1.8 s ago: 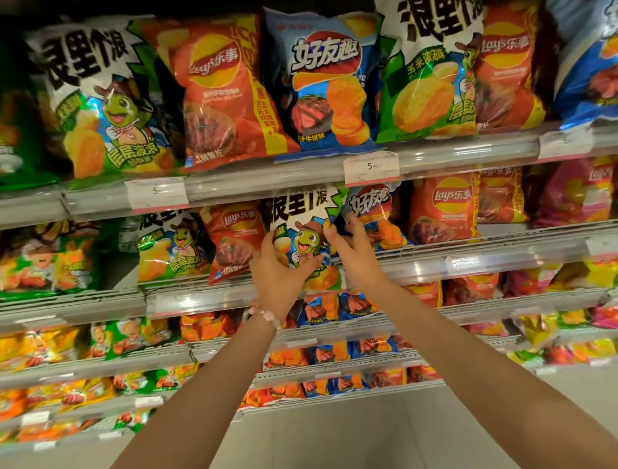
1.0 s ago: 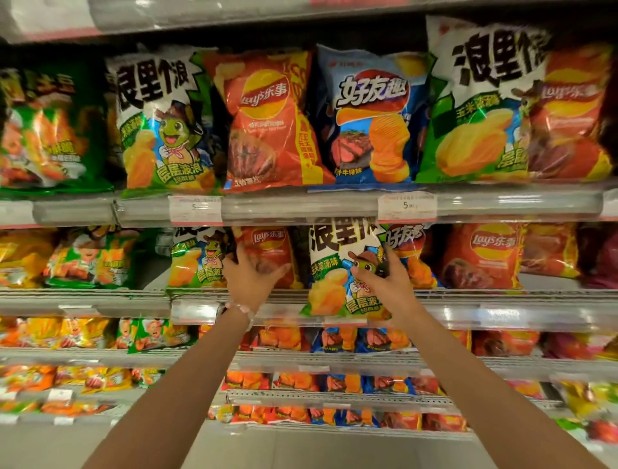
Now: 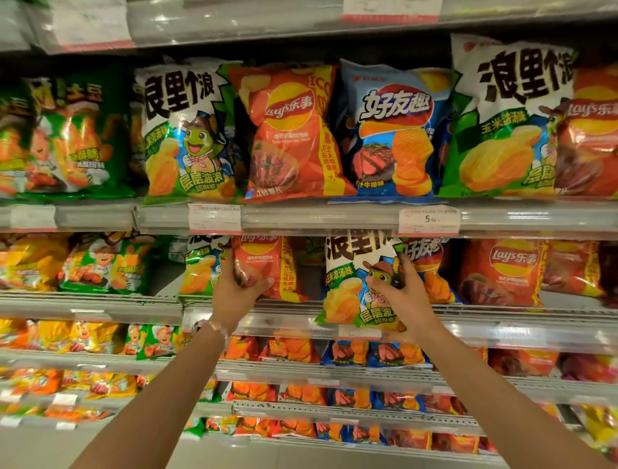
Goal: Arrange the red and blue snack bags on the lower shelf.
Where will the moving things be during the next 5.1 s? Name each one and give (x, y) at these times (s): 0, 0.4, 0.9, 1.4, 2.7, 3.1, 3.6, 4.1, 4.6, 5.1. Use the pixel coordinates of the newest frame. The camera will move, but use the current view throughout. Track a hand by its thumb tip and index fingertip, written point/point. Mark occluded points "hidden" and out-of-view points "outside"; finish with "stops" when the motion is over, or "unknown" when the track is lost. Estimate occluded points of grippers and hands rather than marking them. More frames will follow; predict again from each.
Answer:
green and white turtle snack bag: (362, 280) (319, 272) (282, 267) (291, 267) (286, 269) stops
red Lay's chip bag: (266, 267) (219, 269) (191, 273) (227, 277) (552, 299) outside outside (591, 273) (582, 274) (595, 274)
left hand: (273, 281)/(243, 249) (231, 285)/(204, 252) (198, 294)/(172, 257) (235, 303)/(206, 261) (573, 368)/(497, 277) (510, 333)/(535, 263) (495, 323)/(522, 257) (479, 325)/(515, 259) (488, 309)/(531, 258) (542, 297)/(569, 269)
right hand: (368, 276)/(390, 249) (312, 258)/(334, 245) (275, 256)/(293, 247) (264, 261)/(293, 248) (539, 306)/(574, 276) outside outside (596, 274)/(613, 255) (584, 288)/(603, 264) (612, 283)/(603, 280)

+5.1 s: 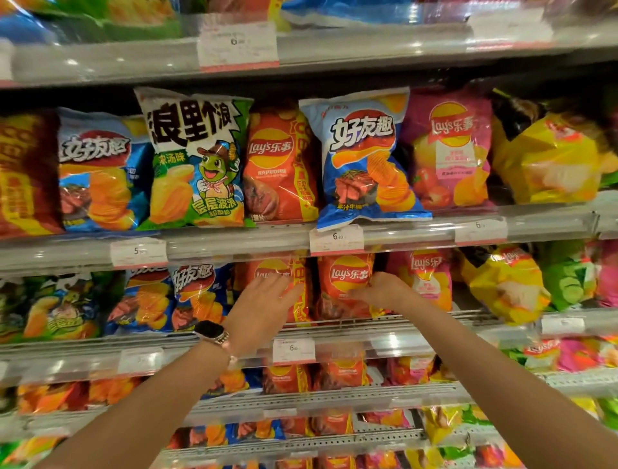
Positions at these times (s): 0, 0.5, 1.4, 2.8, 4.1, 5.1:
blue steak chip bag: (365, 160) (355, 159) (350, 161) (303, 174) (186, 173) (192, 173)
green and white turtle snack bag: (196, 160) (196, 160) (196, 160) (182, 165) (69, 193) (108, 200)
red Lay's chip bag: (27, 176) (27, 176) (27, 176) (27, 176) (27, 176) (5, 178)
left hand: (276, 312)/(295, 285) (290, 263)/(305, 182) (296, 253)/(298, 174) (167, 175)/(154, 155) (4, 221)/(2, 184) outside
right hand: (341, 293)/(354, 290) (342, 197)/(344, 154) (335, 189)/(357, 129) (268, 210)/(301, 151) (125, 186)/(189, 139) (39, 218)/(79, 188)

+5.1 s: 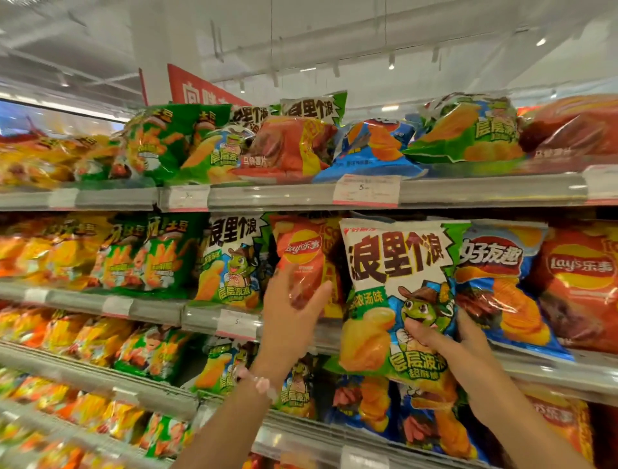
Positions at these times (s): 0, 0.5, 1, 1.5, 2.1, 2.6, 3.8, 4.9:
green and white turtle snack bag: (401, 298) (392, 283) (367, 279) (322, 267) (342, 276) (303, 263) stops
red Lay's chip bag: (304, 263) (313, 265) (274, 271) (242, 277) (274, 283) (375, 292) outside outside
left hand: (338, 285)/(307, 260) (318, 309)/(280, 251) (250, 315)/(231, 241) (216, 324)/(193, 250) (241, 341)/(227, 252) (363, 369)/(322, 263) outside outside/(594, 280)
right hand: (406, 321)/(422, 293) (384, 298)/(402, 279) (351, 285)/(378, 267) (304, 268)/(329, 264) (318, 255)/(339, 253) (344, 296)/(410, 261) outside outside

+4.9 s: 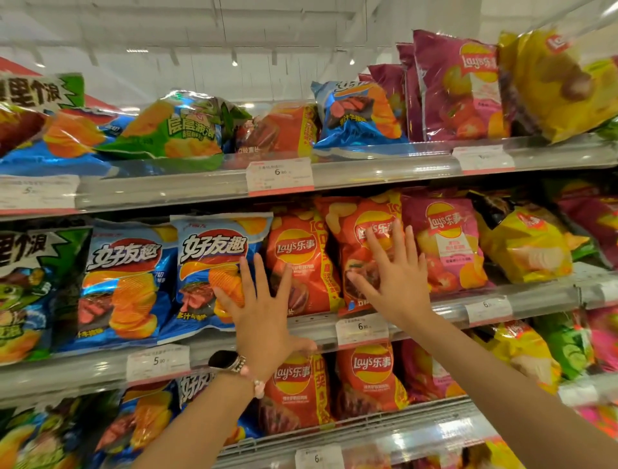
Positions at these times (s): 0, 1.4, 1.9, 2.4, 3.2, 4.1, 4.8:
red Lay's chip bag: (369, 251) (372, 264) stops
blue steak chip bag: (357, 116) (343, 115) (346, 119) (346, 80) (299, 73) (177, 90) (157, 134)
green and white turtle snack bag: (174, 131) (174, 131) (174, 131) (174, 131) (183, 117) outside outside
left hand: (321, 337)/(285, 257) (300, 210)/(302, 126) (299, 195)/(300, 138) (300, 191)/(295, 139) (205, 127)/(160, 82) (7, 77)/outside (1, 106)/outside
right hand: (352, 269)/(368, 227) (332, 131)/(351, 73) (324, 134)/(355, 93) (335, 102)/(360, 54) (290, 103)/(314, 52) (147, 94)/(183, 57) (88, 64)/(145, 58)

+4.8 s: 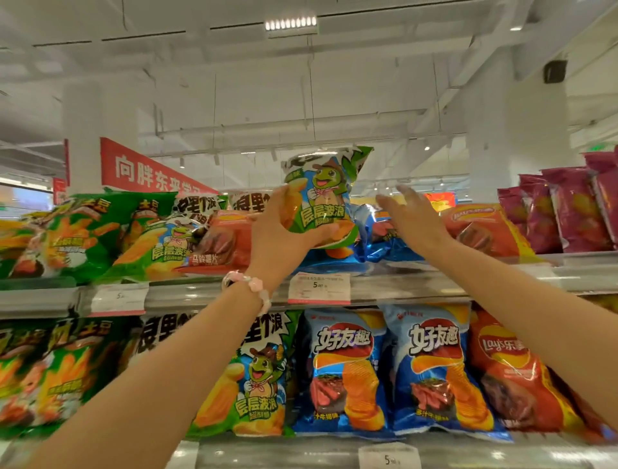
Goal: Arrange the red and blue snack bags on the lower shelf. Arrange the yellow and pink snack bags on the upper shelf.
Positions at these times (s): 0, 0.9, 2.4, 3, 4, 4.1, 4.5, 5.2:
green and white turtle snack bag: (323, 196) (335, 191) (256, 230) (256, 230) (256, 230) (256, 230) hidden hidden
red Lay's chip bag: (224, 244) (233, 246) (214, 195) (346, 192) (521, 187) (528, 185) (545, 195) (524, 221)
left hand: (336, 229)/(306, 189) (248, 264)/(232, 214) (213, 217)/(181, 165) (358, 178)/(349, 198) (601, 170)/(550, 184) (604, 166)/(557, 181) outside/(554, 181) outside
right hand: (373, 194)/(392, 184) (314, 207)/(349, 170) (264, 184)/(274, 196) (382, 217)/(383, 192) outside (612, 207)/(612, 149) (614, 200)/outside outside/(612, 192)

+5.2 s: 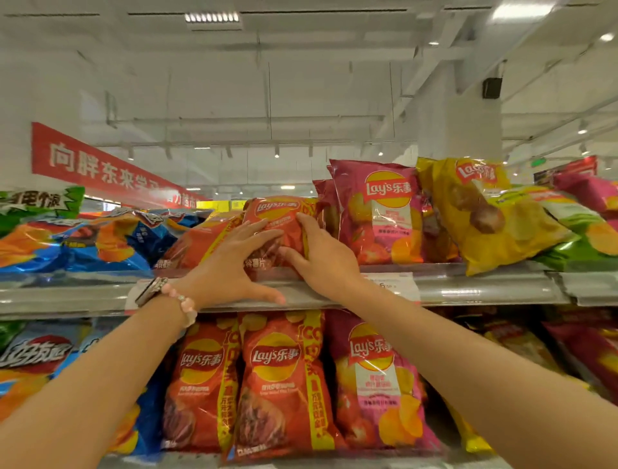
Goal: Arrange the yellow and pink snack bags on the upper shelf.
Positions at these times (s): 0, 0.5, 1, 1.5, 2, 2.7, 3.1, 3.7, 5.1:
yellow Lay's chip bag: (488, 213) (488, 213) (477, 212) (469, 213) (476, 197) (544, 181) outside outside outside
pink Lay's chip bags: (589, 191) (589, 191) (589, 191) (589, 191) (589, 191) (589, 191) (589, 191) (590, 221) (502, 147)
left hand: (288, 300)/(285, 228) (292, 298)/(286, 227) (455, 225)/(421, 177) (508, 199)/(451, 200) (516, 191)/(461, 188) (597, 181)/(543, 164) outside outside (573, 134)/(538, 132)
right hand: (282, 242)/(299, 207) (322, 225)/(330, 189) (503, 197)/(516, 161) (506, 225)/(509, 183) (530, 228)/(532, 177) (610, 192)/(583, 177) outside outside outside

